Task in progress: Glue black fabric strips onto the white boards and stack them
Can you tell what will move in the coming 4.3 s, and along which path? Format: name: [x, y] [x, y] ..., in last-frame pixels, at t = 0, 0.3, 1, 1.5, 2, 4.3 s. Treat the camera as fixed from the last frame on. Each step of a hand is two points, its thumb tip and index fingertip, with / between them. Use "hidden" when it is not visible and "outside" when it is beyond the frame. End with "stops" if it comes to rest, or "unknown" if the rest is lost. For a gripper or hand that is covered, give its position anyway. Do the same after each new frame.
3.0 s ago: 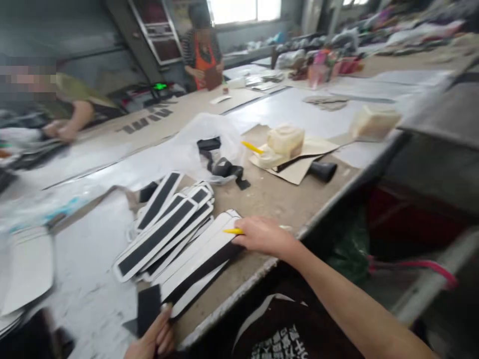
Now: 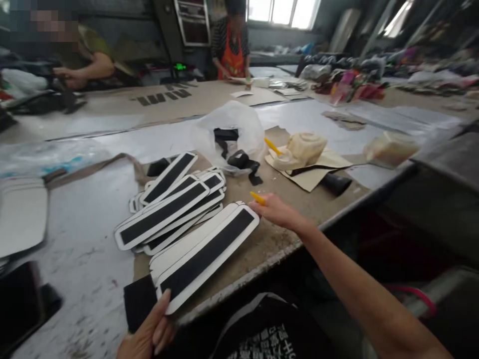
white board: [207, 257] [194, 264] [175, 269] [174, 273] [164, 276] [205, 271]
black fabric strip: [207, 257] [198, 261] [188, 261] [185, 265] [177, 267] [207, 268]
yellow glue brush: [259, 199] [256, 204] [253, 212] [250, 215] [249, 215] [273, 219]
bunch of black fabric strips: [140, 302] [114, 318] [62, 347] [68, 348] [50, 356] hidden
left hand: [164, 298]/[154, 328] [152, 301]/outside [109, 311]/[111, 320] [106, 317]/[112, 303] [95, 319]/[99, 301] unknown
right hand: [249, 204]/[254, 215] [239, 212]/[255, 221] [230, 222]/[247, 226] [226, 226]/[243, 230] [224, 225]/[242, 231] [256, 225]/[265, 233]

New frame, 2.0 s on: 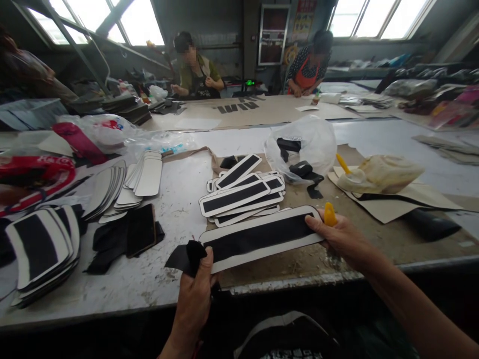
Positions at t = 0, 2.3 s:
white board: [260, 237] [277, 249]
black fabric strip: [260, 237] [277, 249]
yellow glue brush: [329, 216] [349, 230]
right hand: [303, 218]/[315, 230] [330, 229]/[334, 241]

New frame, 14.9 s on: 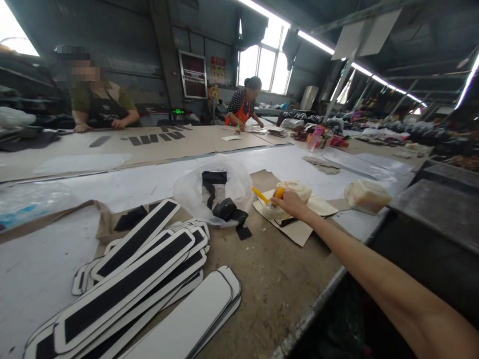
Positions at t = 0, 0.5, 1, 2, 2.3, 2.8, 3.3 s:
yellow glue brush: [278, 193] [291, 198] [198, 333] [196, 339] [224, 305] [194, 356] outside
right hand: [272, 198]/[274, 200] [287, 195]/[287, 198] [187, 337]/[193, 326] [178, 342]/[192, 333] [209, 307]/[218, 303] [182, 352]/[181, 358] outside

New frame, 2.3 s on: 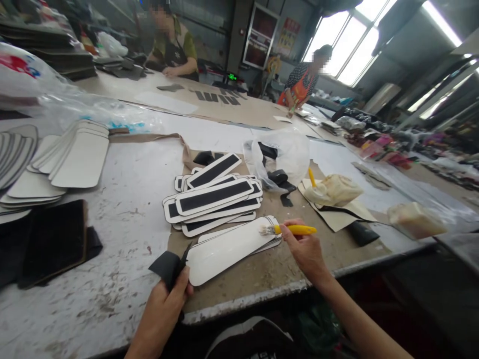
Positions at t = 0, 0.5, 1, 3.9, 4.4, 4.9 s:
yellow glue brush: [290, 229] [275, 243] [234, 259] hidden hidden [312, 223]
bunch of black fabric strips: [168, 268] [167, 271] [167, 268] hidden hidden [166, 308]
right hand: [282, 225]/[282, 228] [267, 238]/[264, 242] [223, 256]/[223, 260] unknown

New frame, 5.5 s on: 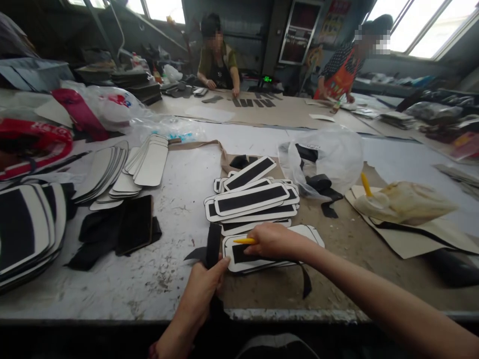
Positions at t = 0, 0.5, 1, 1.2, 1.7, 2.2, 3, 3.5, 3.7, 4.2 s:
yellow glue brush: [245, 240] [238, 241] [295, 234] [316, 229] [304, 229] stops
bunch of black fabric strips: [210, 247] [210, 245] [213, 244] [214, 242] [218, 241] [217, 239] [222, 237] [222, 237] [221, 239] [217, 243]
black fabric strip: [273, 255] [267, 252] [266, 247] [268, 245] [267, 246] [267, 247] [271, 245] stops
left hand: [233, 254]/[224, 263] [231, 254]/[222, 267] [233, 251]/[219, 273] [234, 251]/[218, 274] [238, 250]/[219, 273] [236, 250]/[220, 265] [241, 249]/[220, 268] [242, 250]/[224, 266] stops
right hand: [247, 254]/[253, 252] [241, 251]/[246, 247] [289, 245]/[293, 247] [308, 240]/[313, 246] [302, 239]/[306, 239] stops

